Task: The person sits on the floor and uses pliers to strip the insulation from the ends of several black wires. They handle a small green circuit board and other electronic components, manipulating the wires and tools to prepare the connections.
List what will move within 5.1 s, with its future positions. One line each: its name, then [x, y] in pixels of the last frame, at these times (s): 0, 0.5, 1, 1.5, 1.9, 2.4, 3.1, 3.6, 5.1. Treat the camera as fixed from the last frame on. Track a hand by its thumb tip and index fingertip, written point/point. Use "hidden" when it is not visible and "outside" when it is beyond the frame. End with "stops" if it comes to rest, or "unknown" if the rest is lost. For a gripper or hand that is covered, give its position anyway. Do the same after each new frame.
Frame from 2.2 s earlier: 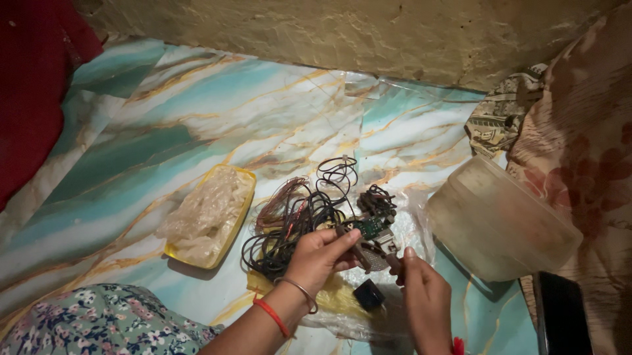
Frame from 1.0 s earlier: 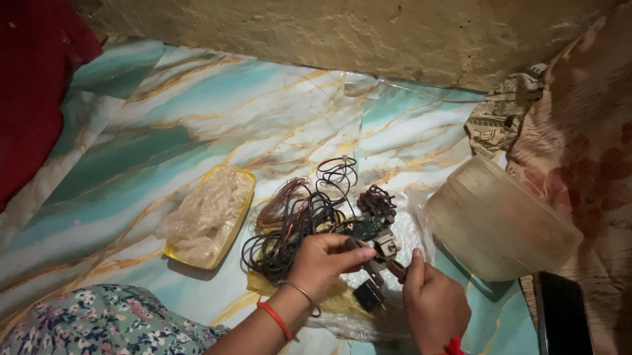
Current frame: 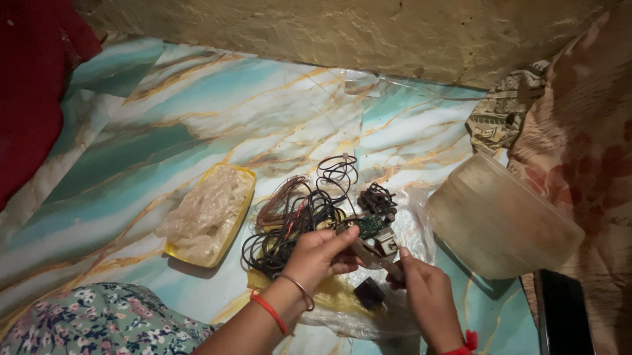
rusty metal pliers: [373, 254] [378, 253] [376, 250] [380, 255] [390, 269] [392, 274] [402, 266] [399, 267] [390, 262]
left hand: [351, 229]/[354, 247] [352, 227]/[361, 241] [356, 235]/[367, 228] [361, 245]/[372, 221] [374, 269]/[382, 255] [370, 287]/[387, 276] [377, 289]/[393, 283] [379, 291]/[397, 285] [379, 263]/[379, 248]
right hand: [406, 254]/[390, 277] [406, 249]/[388, 278] [409, 249]/[389, 270] [405, 254]/[395, 282] [408, 259]/[402, 288] [408, 261]/[410, 284] [424, 255]/[412, 286] [420, 254]/[410, 289] [405, 253]/[398, 283]

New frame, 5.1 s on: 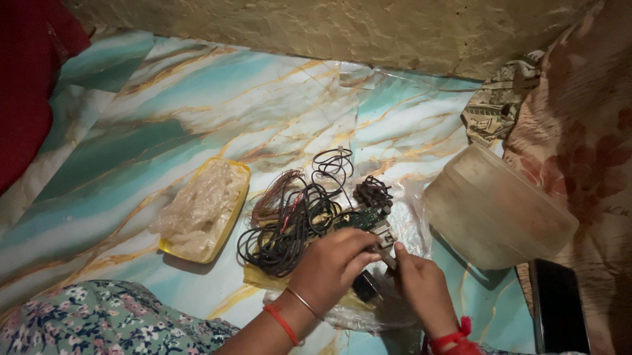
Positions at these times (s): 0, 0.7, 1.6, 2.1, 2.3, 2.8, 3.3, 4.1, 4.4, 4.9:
rusty metal pliers: [386, 256] [375, 251] [359, 249] [356, 252] [356, 251] [363, 249] [382, 247] [388, 243] [376, 242] [366, 253]
left hand: [375, 257]/[375, 242] [360, 236]/[363, 227] [341, 225]/[352, 231] [340, 231]/[348, 244] [340, 230]/[348, 240] [351, 228]/[355, 223] [367, 250]/[370, 234] [365, 251]/[367, 240] [361, 243]/[356, 226] [355, 235]/[347, 226]
right hand: [401, 247]/[395, 277] [396, 247]/[394, 269] [392, 252]/[394, 269] [385, 256]/[389, 259] [389, 254]/[392, 262] [396, 246]/[397, 263] [411, 244]/[396, 274] [415, 239]/[398, 269] [393, 247]/[382, 264] [361, 274]/[374, 273]

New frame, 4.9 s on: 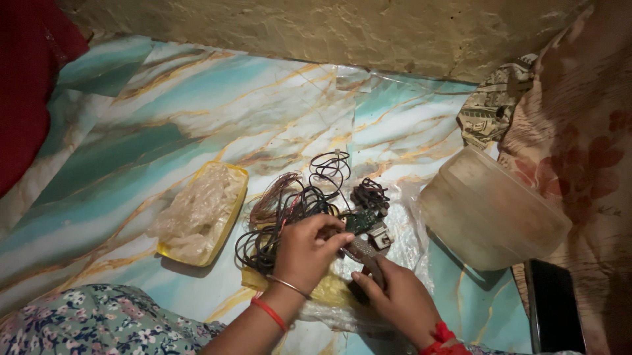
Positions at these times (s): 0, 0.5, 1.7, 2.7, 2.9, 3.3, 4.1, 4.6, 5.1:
rusty metal pliers: [361, 254] [360, 259] [362, 256] [413, 254] [414, 254] [406, 252] [401, 257] [416, 256] [392, 255]
left hand: [350, 237]/[342, 228] [344, 231]/[340, 230] [338, 228]/[332, 226] [344, 239]/[341, 231] [339, 243]/[337, 231] [340, 254]/[335, 241] [331, 260]/[332, 247] stops
right hand: [356, 276]/[370, 275] [357, 279]/[374, 276] [361, 276]/[374, 280] [393, 248]/[397, 262] [395, 250]/[396, 262] [394, 255]/[390, 259] [410, 244]/[386, 243] [410, 257]/[403, 250] [380, 264]/[384, 253]

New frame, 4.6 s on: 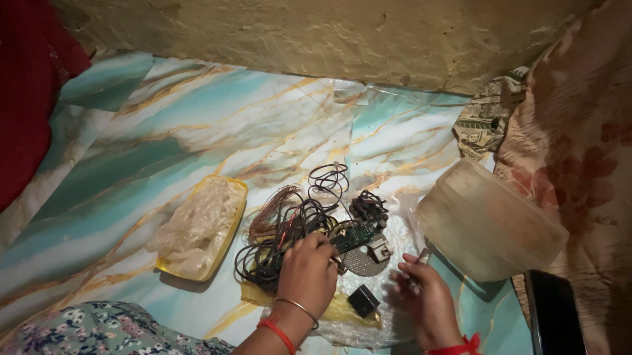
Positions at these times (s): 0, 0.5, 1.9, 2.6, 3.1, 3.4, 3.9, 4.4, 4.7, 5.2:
rusty metal pliers: [418, 266] [393, 265] [401, 255] [397, 252] [400, 251] [398, 250] [398, 254] stops
small green circuit board: [354, 237] [352, 237] [374, 235] [375, 238] [376, 240] [377, 241] [371, 239] [361, 256] [361, 265] [357, 267]
small coiled black cable: [367, 206] [367, 206] [367, 206] [371, 204] [385, 222] [386, 251] [372, 260] [373, 267] [364, 291] [363, 291]
left hand: [333, 267]/[336, 256] [334, 269]/[335, 259] [354, 265]/[359, 252] [367, 234]/[374, 193] [367, 237]/[379, 220] [367, 278]/[380, 265] [365, 233]/[363, 217] [340, 264]/[343, 245] [349, 284]/[358, 267] [326, 246]/[334, 236]
right hand: [412, 267]/[404, 260] [382, 275]/[385, 263] [397, 258]/[394, 260] [391, 257]/[389, 261] [394, 256]/[392, 256] [392, 256]/[389, 257] [396, 256]/[409, 260] [394, 257]/[405, 262] [393, 257]/[403, 263] [394, 259]/[396, 263]

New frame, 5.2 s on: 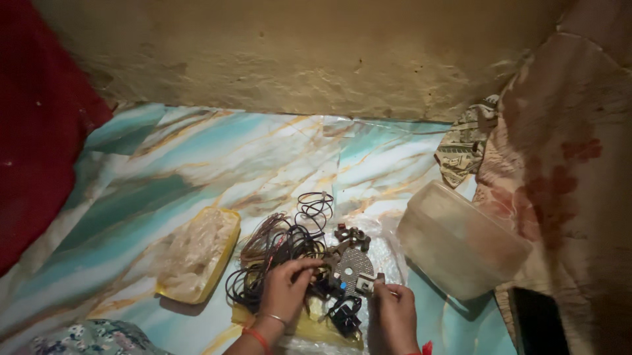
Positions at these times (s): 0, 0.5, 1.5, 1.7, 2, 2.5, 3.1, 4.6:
rusty metal pliers: [380, 282] [383, 280] [383, 279] [384, 280] [384, 280] [385, 280] [380, 281] [338, 281]
left hand: [309, 270]/[318, 261] [315, 269]/[323, 262] [324, 273]/[329, 266] [320, 270]/[327, 265] [311, 263]/[319, 257] [311, 262]/[318, 258] [321, 261]/[319, 261] [308, 246]/[326, 261]
right hand: [379, 283]/[382, 289] [386, 284]/[388, 285] [387, 285]/[390, 286] [387, 284]/[389, 286] [387, 285]/[390, 284] [392, 280]/[382, 282] [384, 277]/[372, 280] [334, 317]/[335, 308]

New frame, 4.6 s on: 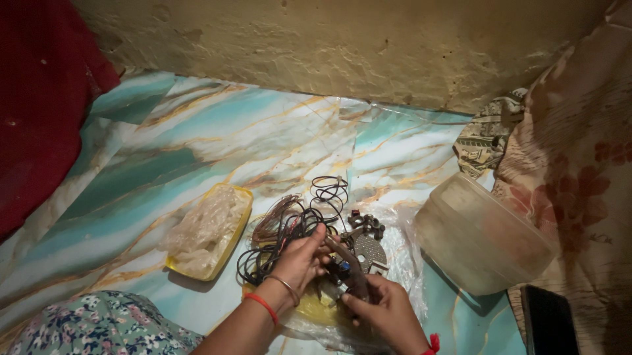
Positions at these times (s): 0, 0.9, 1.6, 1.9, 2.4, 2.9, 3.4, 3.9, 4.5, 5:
rusty metal pliers: [351, 264] [351, 266] [351, 264] [350, 264] [350, 265] [349, 263] [351, 267] [343, 272] [331, 275] [330, 276]
left hand: [322, 227]/[338, 244] [327, 231]/[340, 241] [321, 229]/[336, 235] [320, 227]/[335, 234] [323, 230]/[338, 232] [321, 226]/[338, 230] [319, 226]/[341, 226] [320, 225]/[335, 228] [294, 214]/[318, 241] [289, 216]/[314, 239]
right hand: [346, 300]/[346, 291] [345, 299]/[348, 292] [350, 285]/[360, 291] [349, 284]/[365, 295] [349, 287]/[367, 296] [348, 286]/[363, 287] [353, 283]/[370, 272] [348, 288]/[363, 275] [339, 296]/[355, 283] [339, 298]/[355, 286]

